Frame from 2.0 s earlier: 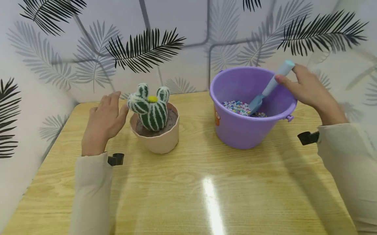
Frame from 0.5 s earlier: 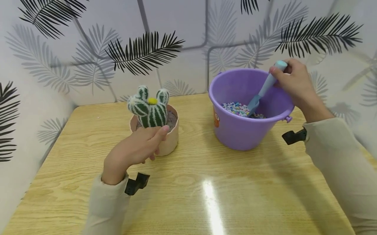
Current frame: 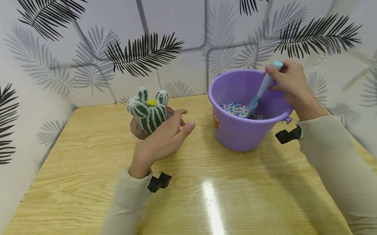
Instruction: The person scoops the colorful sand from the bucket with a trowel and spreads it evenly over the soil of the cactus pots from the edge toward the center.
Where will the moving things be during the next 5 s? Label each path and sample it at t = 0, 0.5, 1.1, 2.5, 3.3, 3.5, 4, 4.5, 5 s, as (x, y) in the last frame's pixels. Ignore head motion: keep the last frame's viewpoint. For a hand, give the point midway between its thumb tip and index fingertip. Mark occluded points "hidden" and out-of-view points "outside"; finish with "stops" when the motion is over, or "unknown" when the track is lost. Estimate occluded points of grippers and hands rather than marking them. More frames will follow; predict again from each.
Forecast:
light blue plastic trowel: (262, 90) (261, 90) (260, 90) (255, 86) (252, 89) (251, 89) (253, 90) stops
left hand: (192, 116) (207, 99) (216, 100) (218, 102) stops
right hand: (261, 71) (262, 69) (261, 69) (257, 63) (257, 66) (254, 67) (258, 67) stops

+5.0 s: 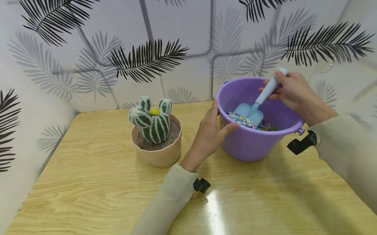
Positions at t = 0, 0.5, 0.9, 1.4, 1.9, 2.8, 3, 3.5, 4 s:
light blue plastic trowel: (259, 101) (265, 98) (268, 94) (268, 93) (267, 91) (268, 85) (267, 84) (259, 83) (252, 85)
left hand: (226, 109) (231, 109) (230, 109) (228, 112) (225, 118) (204, 134) (198, 140) (178, 147) (157, 141)
right hand: (267, 76) (278, 75) (283, 70) (287, 70) (289, 68) (295, 65) (294, 64) (286, 64) (276, 66)

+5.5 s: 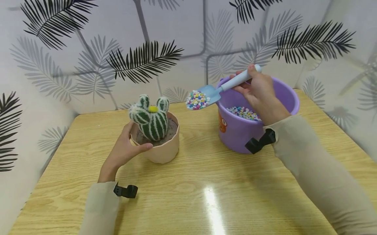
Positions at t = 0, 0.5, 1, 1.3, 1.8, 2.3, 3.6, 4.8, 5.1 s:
light blue plastic trowel: (223, 88) (216, 90) (209, 93) (206, 95) (202, 99) (200, 101) (197, 99) stops
left hand: (150, 128) (152, 131) (155, 134) stops
right hand: (246, 69) (238, 71) (230, 72) (226, 73) (220, 77) (216, 78) (208, 75) (202, 74) (204, 73)

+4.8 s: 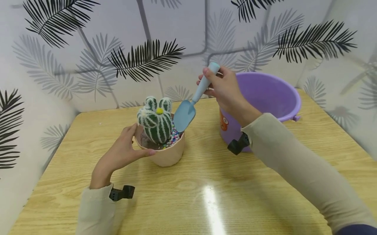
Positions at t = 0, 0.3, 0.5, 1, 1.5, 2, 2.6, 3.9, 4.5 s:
light blue plastic trowel: (196, 98) (197, 97) (200, 95) (208, 89) (221, 80) (237, 73) (257, 69) (270, 79) (266, 86)
left hand: (150, 134) (150, 135) (149, 136) (147, 140) (150, 145) (161, 150) (185, 141) (208, 118) (214, 112)
right hand: (204, 73) (205, 71) (208, 69) (218, 64) (235, 54) (253, 48) (277, 43) (281, 52) (270, 62)

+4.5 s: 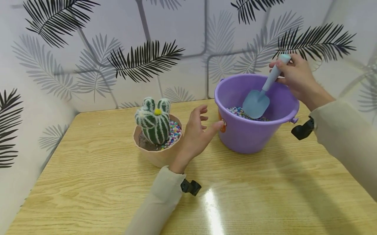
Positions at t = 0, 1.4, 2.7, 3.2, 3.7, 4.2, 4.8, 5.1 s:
light blue plastic trowel: (265, 88) (263, 87) (250, 89) (250, 91) (250, 93) (251, 97) (255, 97) (256, 96)
left hand: (213, 113) (223, 109) (224, 106) stops
right hand: (270, 64) (263, 69) (254, 71) (255, 72) (255, 73) (254, 75) (256, 74) (259, 72)

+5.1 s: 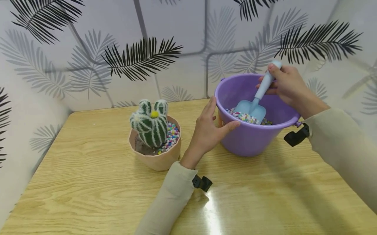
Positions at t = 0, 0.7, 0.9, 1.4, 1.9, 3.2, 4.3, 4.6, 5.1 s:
light blue plastic trowel: (258, 97) (259, 92) (260, 92) (260, 91) (261, 90) (258, 80) (236, 87) (232, 89) (226, 92)
left hand: (226, 108) (225, 108) (225, 108) (225, 108) (224, 111) (209, 122) (193, 135) (184, 138) (170, 142)
right hand: (261, 72) (265, 67) (266, 68) (267, 66) (271, 65) (278, 56) (258, 65) (253, 67) (248, 71)

